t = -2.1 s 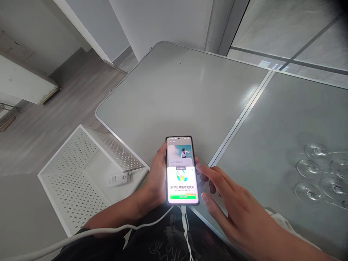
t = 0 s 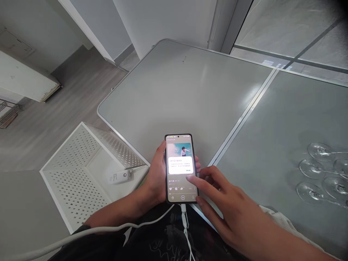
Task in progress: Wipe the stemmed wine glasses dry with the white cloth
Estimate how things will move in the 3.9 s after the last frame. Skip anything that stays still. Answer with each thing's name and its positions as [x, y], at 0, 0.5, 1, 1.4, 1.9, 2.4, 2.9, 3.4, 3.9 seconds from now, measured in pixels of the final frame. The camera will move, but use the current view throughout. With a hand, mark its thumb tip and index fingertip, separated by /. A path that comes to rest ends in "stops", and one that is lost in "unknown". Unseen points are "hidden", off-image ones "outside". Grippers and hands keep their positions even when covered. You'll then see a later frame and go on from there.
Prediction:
black smartphone: [181, 168] [180, 169] [180, 168] [180, 168] [180, 169] [180, 168] [180, 168] [177, 170] [66, 175]
left hand: [169, 141]/[193, 153] [169, 141]/[192, 155] [167, 140]/[192, 153] [168, 140]/[193, 156] [167, 141]/[191, 153] [169, 141]/[192, 152] [168, 141]/[192, 152] [165, 142]/[191, 149] [24, 153]/[70, 137]
right hand: [201, 198]/[185, 178] [203, 195]/[192, 171] [202, 197]/[190, 173] [201, 195]/[187, 172] [203, 192]/[192, 167] [202, 193]/[193, 167] [203, 197]/[189, 177] [207, 202]/[194, 182] [226, 224]/[215, 194]

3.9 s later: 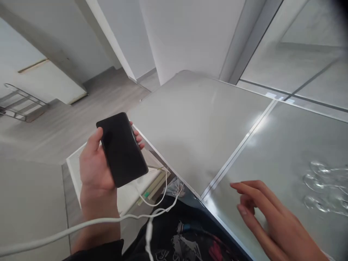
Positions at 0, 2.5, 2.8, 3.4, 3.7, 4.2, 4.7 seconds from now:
clear stemmed wine glass: hidden outside outside [338, 170] [244, 117] [202, 98] [201, 100]
clear stemmed wine glass: [321, 205] [329, 191] [336, 194] [340, 196] [332, 193] [227, 124] [218, 108]
right hand: [242, 208]/[231, 184] [320, 197]/[311, 200] [316, 195]/[308, 201] [319, 196]/[305, 196] [320, 196]/[307, 195] [224, 127]/[221, 133] [213, 115]/[214, 113]

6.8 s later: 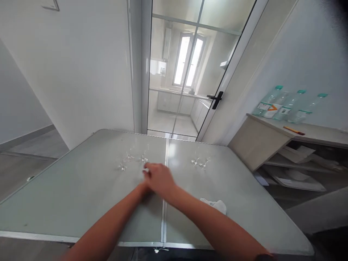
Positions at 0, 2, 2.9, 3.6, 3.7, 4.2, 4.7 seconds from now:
white cloth: [216, 207] [216, 207] [216, 207] [216, 194] [211, 191] [212, 186] [206, 176]
clear stemmed wine glass: [146, 166] [125, 173] stops
clear stemmed wine glass: [204, 161] [134, 171] [139, 170] [139, 170] [139, 170] [137, 170] [154, 170]
right hand: [147, 171]/[147, 168] [133, 168]/[132, 172] [179, 172]/[178, 167] [219, 187]/[216, 189] [213, 191]/[213, 188] [212, 180]/[209, 182] [201, 163]/[200, 164]

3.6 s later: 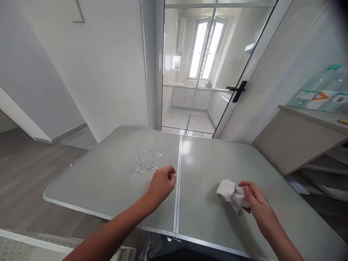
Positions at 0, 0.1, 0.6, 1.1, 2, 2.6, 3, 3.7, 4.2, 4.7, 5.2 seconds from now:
white cloth: [233, 194] [228, 191] [229, 187] [224, 175] [216, 173] [213, 178] [220, 181] [236, 171] [226, 170] [227, 176] [211, 176]
clear stemmed wine glass: [154, 162] [154, 162] [152, 164] [167, 164] [196, 169] [192, 170] [192, 170] [196, 165] [195, 165] [200, 173] [189, 161]
left hand: [172, 176]/[176, 177] [164, 179]/[166, 177] [157, 168]/[149, 164] [171, 162]/[169, 160] [191, 174]/[192, 165] [188, 173]/[191, 165] [189, 172]/[191, 165] [192, 171]/[191, 167] [191, 164]/[190, 168] [195, 177]/[192, 178] [191, 169]/[192, 174]
right hand: [237, 188]/[234, 190] [231, 192]/[230, 188] [230, 180]/[226, 181] [217, 161]/[215, 162] [209, 168]/[200, 156] [203, 168]/[196, 159] [203, 167]/[196, 158] [225, 159]/[217, 154] [207, 167]/[200, 156] [207, 164]/[201, 162] [195, 170]/[194, 159]

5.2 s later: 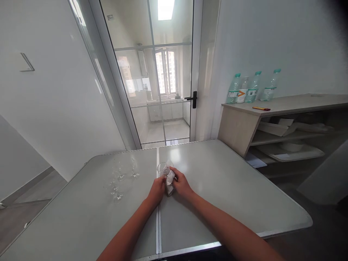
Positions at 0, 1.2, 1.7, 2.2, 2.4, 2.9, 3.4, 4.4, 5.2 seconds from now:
white cloth: [170, 180] [168, 187] [170, 186] [171, 184] [175, 183] [174, 189] [174, 184] [178, 175] [176, 182]
left hand: [167, 179]/[169, 183] [160, 174]/[159, 165] [163, 178]/[159, 165] [163, 178]/[158, 166] [169, 183]/[164, 169] [167, 182]/[163, 167] [167, 181]/[163, 167] [162, 173]/[156, 163] [166, 175]/[161, 164]
right hand: [169, 178]/[166, 168] [166, 184]/[165, 182] [170, 181]/[164, 177] [169, 176]/[169, 176] [172, 177]/[170, 173] [170, 180]/[170, 180] [171, 176]/[170, 174] [180, 171]/[176, 173] [174, 192]/[163, 181]

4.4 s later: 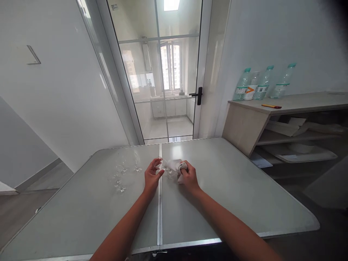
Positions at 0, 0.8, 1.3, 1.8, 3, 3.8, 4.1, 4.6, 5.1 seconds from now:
white cloth: [181, 171] [179, 178] [179, 178] [179, 178] [170, 170] [168, 174] [163, 175] [164, 177] [173, 162]
clear stemmed wine glass: [137, 162] [137, 162] [137, 162] [135, 162] [167, 174] [169, 175] [167, 175] [166, 177] [164, 167]
clear stemmed wine glass: [165, 167] [165, 169] [180, 161] [192, 160] [189, 158] stops
left hand: [164, 169]/[158, 159] [168, 171]/[163, 160] [147, 163]/[143, 161] [143, 165]/[131, 165] [170, 179]/[168, 169] [172, 181]/[173, 181] [172, 180]/[169, 172] [172, 180]/[170, 179] [169, 172]/[167, 166]
right hand: [182, 168]/[178, 169] [175, 188]/[164, 177] [184, 175]/[179, 168] [193, 170]/[192, 169] [173, 173]/[172, 166] [179, 170]/[174, 162] [173, 168]/[169, 165] [172, 171]/[167, 171] [183, 168]/[181, 162]

